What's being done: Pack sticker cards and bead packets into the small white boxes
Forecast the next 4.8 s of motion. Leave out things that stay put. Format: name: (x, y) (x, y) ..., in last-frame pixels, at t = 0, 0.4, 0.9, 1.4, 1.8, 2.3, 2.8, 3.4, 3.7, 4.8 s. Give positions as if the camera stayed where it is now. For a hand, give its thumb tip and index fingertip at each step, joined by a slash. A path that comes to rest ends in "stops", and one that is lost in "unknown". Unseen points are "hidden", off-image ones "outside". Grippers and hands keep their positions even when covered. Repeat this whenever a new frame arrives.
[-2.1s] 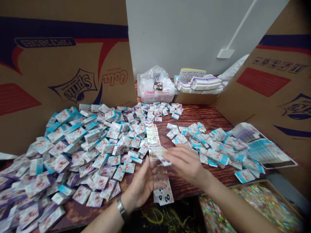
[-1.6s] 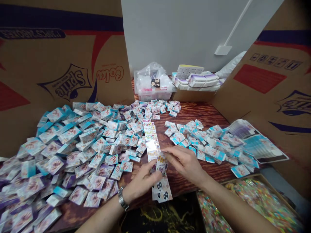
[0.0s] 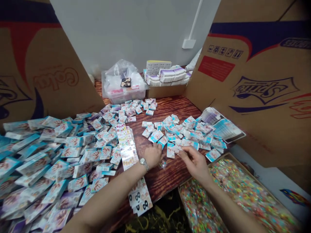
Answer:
colorful sticker card: (177, 150) (176, 148) (166, 158) (164, 162) (164, 158) (164, 158) (161, 157) (143, 165) (139, 167) hidden
small white and blue box: (171, 151) (155, 148) (121, 177) (124, 177) (133, 178) (144, 170) (144, 170) (133, 176) (134, 176) (123, 168)
left hand: (167, 154)/(163, 150) (153, 149)/(156, 148) (119, 175)/(126, 169) (121, 175)/(128, 169) (132, 175)/(139, 169) (142, 168)/(149, 164) (140, 164)/(145, 166) (130, 166)/(138, 167) (129, 165)/(137, 164) (123, 174)/(125, 158)
right hand: (181, 152)/(180, 153) (180, 151)/(177, 151) (167, 159)/(166, 160) (164, 164)/(165, 165) (161, 160)/(161, 158) (164, 157)/(163, 151) (162, 159)/(162, 152) (149, 174)/(139, 176) (143, 168)/(137, 165) (129, 165)/(128, 160)

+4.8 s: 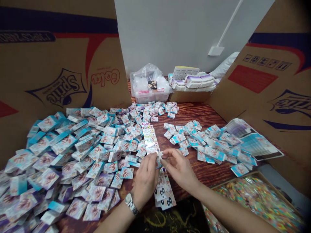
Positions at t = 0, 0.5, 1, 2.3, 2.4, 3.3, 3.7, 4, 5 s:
small white and blue box: (157, 162) (143, 156) (141, 157) (142, 150) (142, 150) (141, 150) (140, 149) (133, 135) hidden
left hand: (154, 168)/(158, 154) (144, 166)/(149, 152) (138, 164)/(142, 151) (140, 158)/(142, 147) (140, 157)/(142, 146) (142, 156)/(138, 139) (141, 155)/(136, 139) (135, 143)/(133, 127) (152, 161)/(160, 168)
right hand: (163, 161)/(162, 156) (153, 155)/(153, 147) (146, 152)/(148, 145) (145, 149)/(143, 145) (146, 147)/(142, 146) (147, 149)/(141, 148) (147, 157)/(140, 148) (156, 146)/(151, 138) (159, 150)/(153, 147)

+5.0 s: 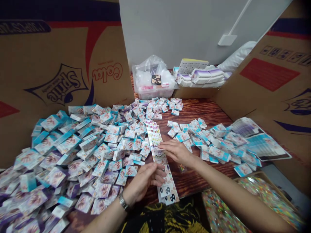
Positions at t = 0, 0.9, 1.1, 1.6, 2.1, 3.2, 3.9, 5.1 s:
colorful sticker card: (158, 151) (159, 151) (159, 151) (159, 161) (152, 155) (149, 152) (198, 138) (184, 161)
small white and blue box: (186, 151) (186, 151) (186, 151) (186, 151) (186, 151) (186, 151) (186, 151) (163, 154)
left hand: (158, 163)/(165, 169) (155, 156)/(154, 151) (148, 152)/(160, 156) (156, 158)/(162, 162) (160, 167)/(158, 155) (149, 156)/(151, 148) (181, 159)/(182, 157) (162, 145)/(159, 149)
right hand: (164, 151)/(158, 148) (165, 147)/(162, 145) (169, 156)/(163, 153) (165, 151)/(162, 150) (158, 163)/(151, 159) (151, 152)/(147, 147) (205, 141)/(204, 142) (185, 162)/(184, 158)

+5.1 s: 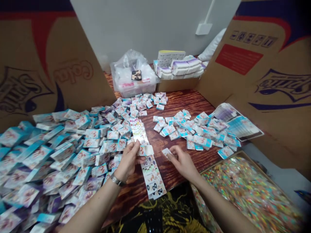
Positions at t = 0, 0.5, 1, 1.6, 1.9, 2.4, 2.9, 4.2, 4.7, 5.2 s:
colorful sticker card: (167, 153) (147, 151) (143, 153) hidden hidden hidden hidden hidden hidden hidden
small white and blue box: (144, 151) (140, 156) (136, 157) (137, 157) (137, 153) (139, 154) (139, 152) (140, 153) (139, 152) (137, 152)
small clear bead packet: (165, 159) hidden hidden (140, 151) (141, 147) (137, 151) (138, 150) hidden hidden hidden
left hand: (141, 142)/(141, 146) (137, 147)/(138, 151) (135, 147)/(135, 152) (132, 149)/(134, 153) (140, 154)/(138, 150) (139, 160)/(139, 148) (137, 160)/(138, 145) (137, 162)/(139, 148) (138, 159)/(135, 143) (139, 160)/(133, 145)
right hand: (168, 154)/(168, 151) (150, 157)/(145, 156) (146, 160)/(139, 158) (144, 150)/(143, 146) (145, 148)/(143, 142) (143, 151)/(139, 150) (142, 152)/(141, 151) (141, 151)/(139, 149) (142, 151)/(136, 148) (143, 158)/(135, 151)

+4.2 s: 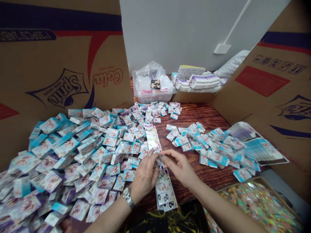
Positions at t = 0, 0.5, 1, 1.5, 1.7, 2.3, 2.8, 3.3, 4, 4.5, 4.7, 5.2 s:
small white and blue box: (158, 159) (157, 158) (156, 158) (155, 158) (155, 159) (155, 160) (154, 162) (153, 162) (121, 137) hidden hidden hidden
left hand: (154, 168)/(158, 155) (155, 165)/(155, 149) (156, 167)/(154, 150) (156, 166)/(152, 149) (155, 166)/(153, 150) (152, 168)/(152, 151) (154, 168)/(152, 152) (155, 168)/(153, 153) (132, 147)/(130, 133) (149, 164)/(145, 151) (148, 163)/(145, 152) (162, 175)/(164, 162)
right hand: (163, 158)/(159, 155) (162, 158)/(156, 154) (164, 165)/(158, 157) (163, 165)/(158, 156) (163, 165)/(159, 156) (162, 167)/(156, 158) (161, 162)/(161, 155) (162, 167)/(157, 155) (160, 153)/(156, 141) (160, 164)/(155, 147) (172, 136)/(173, 125) (179, 157)/(176, 140)

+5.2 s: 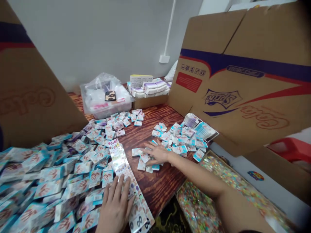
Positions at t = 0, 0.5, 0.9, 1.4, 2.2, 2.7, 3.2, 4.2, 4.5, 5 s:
handful of bead packets: hidden hidden hidden hidden (211, 189) (227, 188) (160, 177) (152, 185) stops
pile of white and blue boxes: (171, 144) (165, 145) (161, 144) (160, 144) (160, 144) (161, 140) (164, 140) stops
left hand: (130, 196)/(130, 180) (134, 201)/(138, 183) (137, 199)/(139, 183) (136, 201)/(136, 183) (158, 186)/(165, 177) (156, 162)/(162, 160) (149, 158)/(157, 151) (129, 191)/(132, 176) (116, 178)/(116, 167) (111, 222)/(114, 209)
right hand: (147, 165)/(141, 149) (191, 143)/(195, 138) (175, 141)/(180, 136) (193, 163)/(193, 162) (206, 191)/(203, 190) (221, 186)/(220, 186) (163, 180)/(157, 180) (132, 162)/(130, 154) (127, 163)/(126, 147) (125, 186)/(116, 164)

